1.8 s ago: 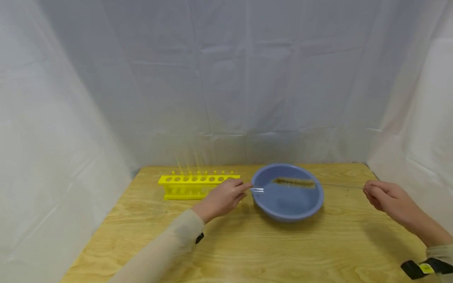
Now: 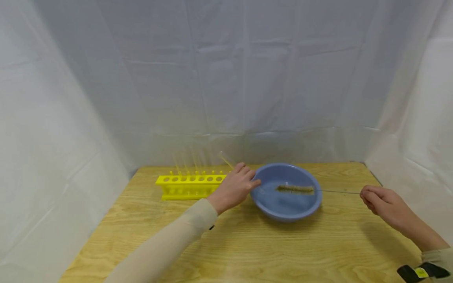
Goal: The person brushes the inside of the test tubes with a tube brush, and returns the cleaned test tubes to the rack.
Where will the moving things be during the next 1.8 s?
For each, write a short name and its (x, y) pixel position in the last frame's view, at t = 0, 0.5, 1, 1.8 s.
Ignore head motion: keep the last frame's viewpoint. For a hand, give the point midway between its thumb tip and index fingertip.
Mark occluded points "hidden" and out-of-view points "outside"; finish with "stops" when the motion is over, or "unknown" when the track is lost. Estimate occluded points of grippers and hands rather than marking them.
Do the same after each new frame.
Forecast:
clear glass test tube: (241, 174) (243, 172) (242, 172) (232, 165)
left hand: (250, 180) (250, 180) (248, 180) (243, 166)

